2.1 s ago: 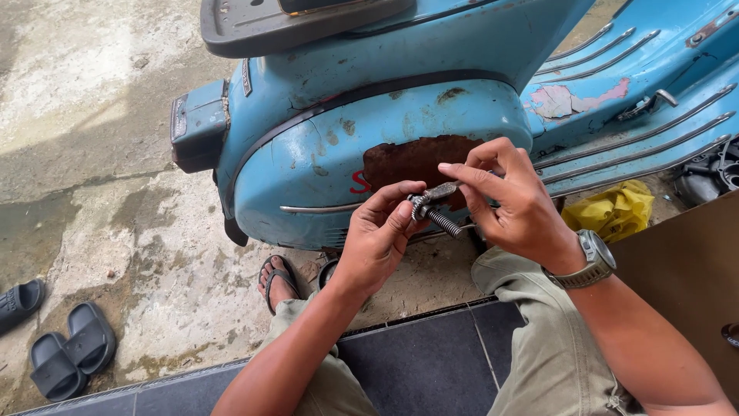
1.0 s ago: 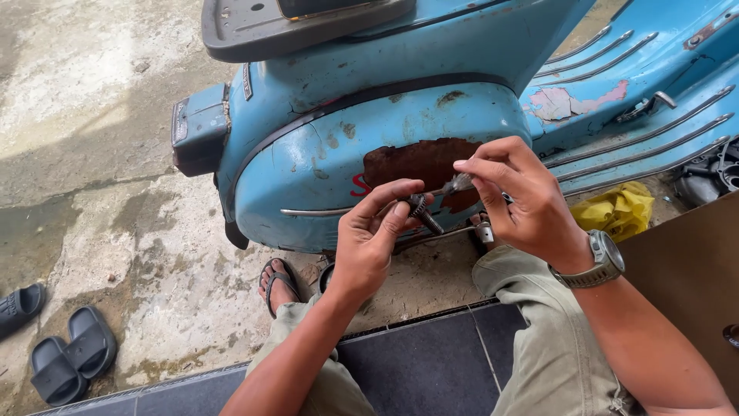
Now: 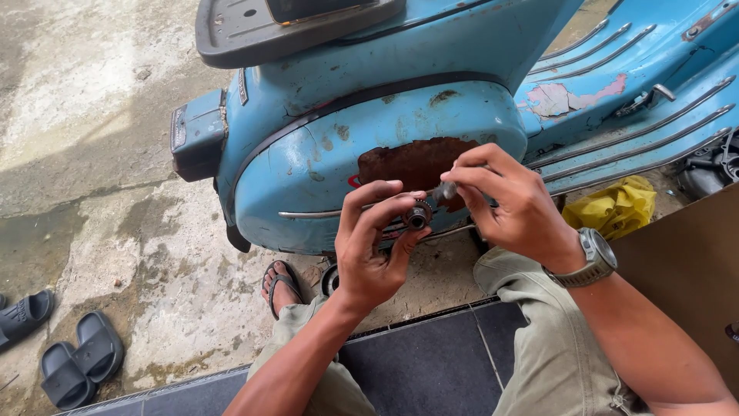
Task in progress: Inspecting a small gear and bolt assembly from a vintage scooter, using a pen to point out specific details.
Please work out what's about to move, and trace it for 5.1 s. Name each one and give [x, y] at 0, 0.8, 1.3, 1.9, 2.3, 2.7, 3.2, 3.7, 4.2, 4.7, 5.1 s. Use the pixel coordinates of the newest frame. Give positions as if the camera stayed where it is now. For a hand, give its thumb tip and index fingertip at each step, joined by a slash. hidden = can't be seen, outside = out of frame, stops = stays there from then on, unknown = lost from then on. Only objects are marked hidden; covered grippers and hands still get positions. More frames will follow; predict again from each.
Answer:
small metal gear with threaded shaft: [417, 215] [414, 216] [409, 207] [404, 208] [401, 207] [400, 206] [405, 210] [406, 213] stops
dirty toothbrush with blue-tipped handle: [448, 190] [440, 206] [443, 180] [422, 195] [423, 200] [424, 200] [423, 200] [424, 202] [432, 197] stops
left hand: [423, 226]/[409, 196] [420, 224]/[411, 210] [414, 221]/[398, 196] [401, 210]/[401, 197] [402, 210]/[392, 200] [398, 210]/[401, 196] [406, 220]/[388, 198] [407, 223]/[385, 202] [408, 229]/[384, 204] [406, 229]/[386, 203] [410, 229]/[389, 200]
right hand: [458, 185]/[445, 181] [453, 203]/[439, 196] [459, 189]/[449, 173] [439, 218]/[432, 195] [444, 221]/[437, 211] [445, 217]/[439, 214] [447, 214]/[437, 212] [452, 212]/[440, 208] [457, 200]/[446, 194] [458, 195]/[447, 193] [460, 194]/[450, 193]

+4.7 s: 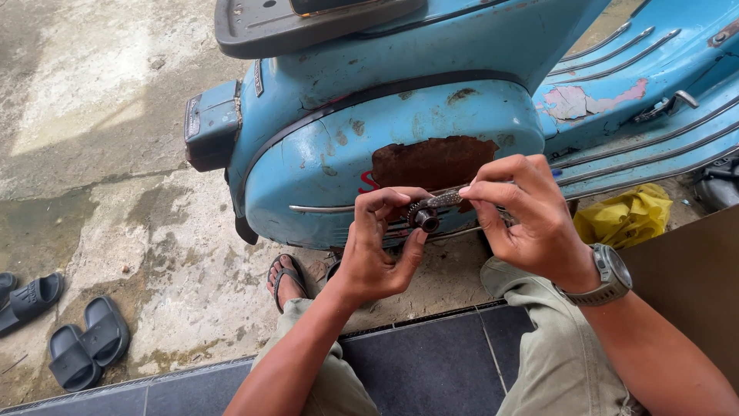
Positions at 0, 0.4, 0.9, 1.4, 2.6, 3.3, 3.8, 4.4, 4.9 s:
small metal gear with threaded shaft: [425, 217] [425, 217] [420, 212] [432, 220] [423, 213] [412, 208] [414, 210] [425, 215] [423, 210]
dirty toothbrush with blue-tipped handle: [449, 199] [450, 202] [457, 192] [449, 199] [451, 190] [446, 215] [438, 232] [446, 227] [454, 196]
left hand: [420, 229]/[402, 201] [424, 229]/[405, 198] [418, 220]/[411, 185] [428, 233]/[416, 198] [408, 218]/[418, 199] [397, 206]/[406, 190] [398, 204]/[413, 192] [413, 208]/[429, 195] [418, 217]/[429, 190]
right hand: [475, 196]/[464, 194] [477, 195]/[467, 194] [472, 189]/[465, 184] [468, 195]/[452, 187] [461, 199]/[453, 181] [455, 222]/[450, 178] [445, 239]/[434, 203] [453, 236]/[447, 195] [464, 205]/[467, 163]

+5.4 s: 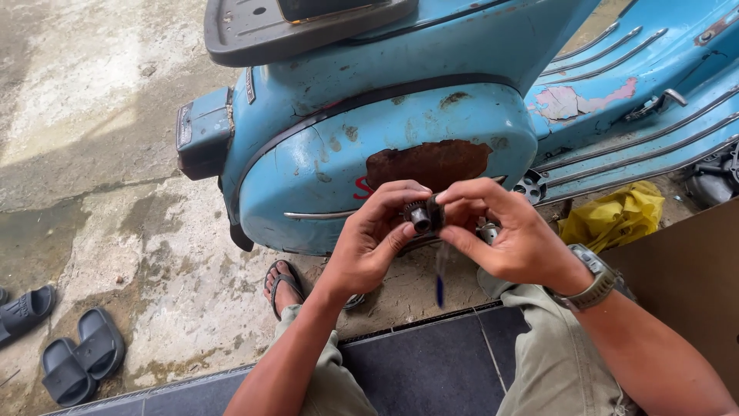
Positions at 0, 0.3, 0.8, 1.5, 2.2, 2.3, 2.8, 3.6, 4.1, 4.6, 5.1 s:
dirty toothbrush with blue-tipped handle: [436, 222] [438, 226] [433, 205] [438, 208] [439, 207] stops
left hand: [413, 221]/[425, 192] [412, 219]/[421, 187] [415, 223]/[422, 195] [412, 214]/[424, 187] [415, 219]/[409, 187] [416, 220]/[410, 193] [424, 223]/[420, 196] [422, 224]/[424, 198] [418, 223]/[416, 191] [427, 226]/[427, 194] [424, 216]/[425, 187]
right hand: [442, 229]/[439, 192] [445, 233]/[436, 201] [446, 222]/[439, 191] [447, 222]/[435, 194] [454, 225]/[449, 188] [451, 224]/[441, 195] [448, 224]/[440, 196] [449, 221]/[441, 197] stops

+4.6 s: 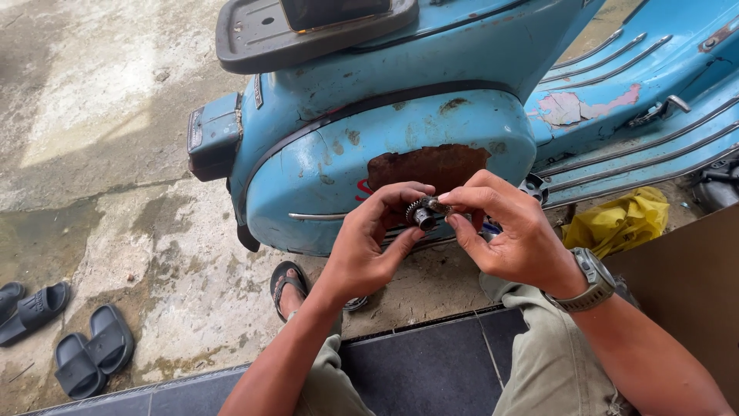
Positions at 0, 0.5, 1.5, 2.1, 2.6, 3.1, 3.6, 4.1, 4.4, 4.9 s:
small metal gear with threaded shaft: [421, 215] [420, 208] [422, 219] [417, 220] [403, 206] [403, 208] [412, 214] stops
left hand: [423, 227]/[423, 196] [420, 217]/[421, 189] [423, 228]/[421, 198] [420, 230]/[412, 205] [398, 214]/[401, 189] [397, 215]/[401, 188] [406, 220]/[415, 193] [406, 215]/[410, 190] [412, 222]/[414, 192] [414, 221]/[403, 189]
right hand: [450, 217]/[439, 197] [448, 222]/[438, 199] [441, 227]/[434, 202] [443, 214]/[450, 179] [439, 218]/[433, 192] [439, 225]/[430, 202] [437, 219]/[429, 192] [440, 216]/[430, 196] [441, 214]/[432, 193] [439, 217]/[428, 201]

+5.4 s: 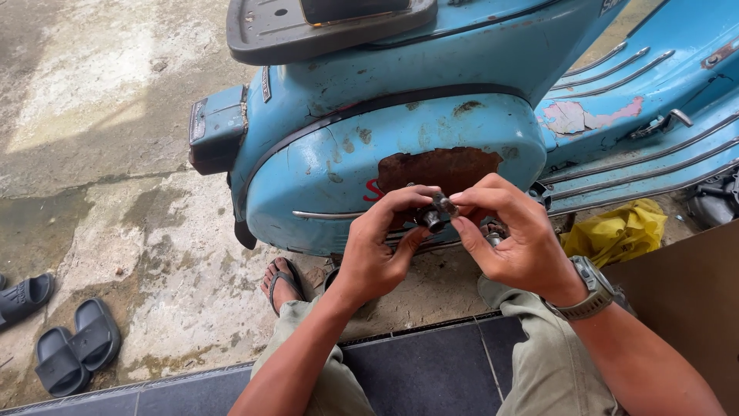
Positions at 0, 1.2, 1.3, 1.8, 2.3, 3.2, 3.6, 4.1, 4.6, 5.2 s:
small metal gear with threaded shaft: [430, 217] [423, 211] [426, 215] [424, 223] [434, 228] [432, 231] [430, 232] [432, 232] [440, 223] [440, 225]
dirty toothbrush with blue-tipped handle: [445, 206] [459, 193] [458, 193] [451, 203] [443, 214] [438, 215] [438, 218] [432, 218] [440, 208] [437, 211]
left hand: [428, 223]/[429, 197] [406, 210]/[420, 193] [410, 209]/[422, 196] [402, 209]/[428, 200] [410, 210]/[427, 207] [411, 209]/[427, 201] [409, 207]/[428, 210] [411, 205]/[425, 210] [410, 216]/[424, 205] [409, 214]/[425, 204]
right hand: [453, 220]/[449, 195] [473, 201]/[465, 180] [471, 202]/[464, 183] [464, 207]/[455, 190] [460, 212]/[444, 203] [462, 217]/[445, 210] [464, 216]/[445, 214] [459, 218]/[438, 216] [464, 214]/[447, 205] [459, 214]/[443, 201]

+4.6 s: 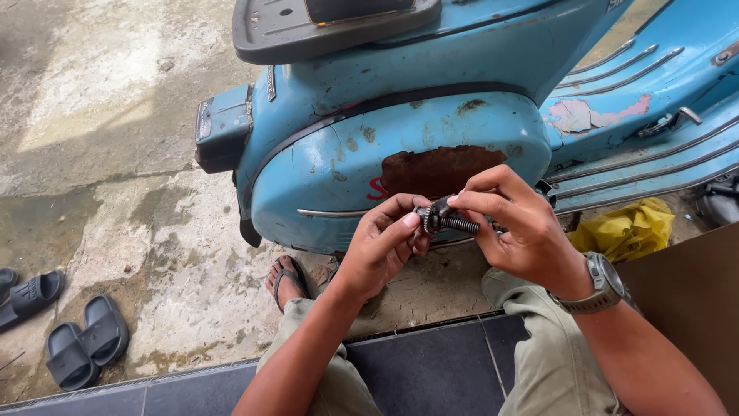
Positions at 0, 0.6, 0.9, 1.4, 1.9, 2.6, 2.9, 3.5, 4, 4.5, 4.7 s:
small metal gear with threaded shaft: [442, 221] [442, 223] [443, 222] [444, 224] [450, 224] [444, 221] [441, 224] [431, 226] [439, 223] [427, 211] [426, 209]
left hand: [412, 214]/[427, 203] [412, 212]/[428, 202] [419, 220]/[431, 201] [417, 217]/[430, 199] [426, 225]/[437, 204] [418, 217]/[432, 198] [416, 217]/[433, 201] [410, 212]/[429, 201] [415, 210]/[430, 193] [403, 205]/[421, 193] [401, 204]/[420, 196]

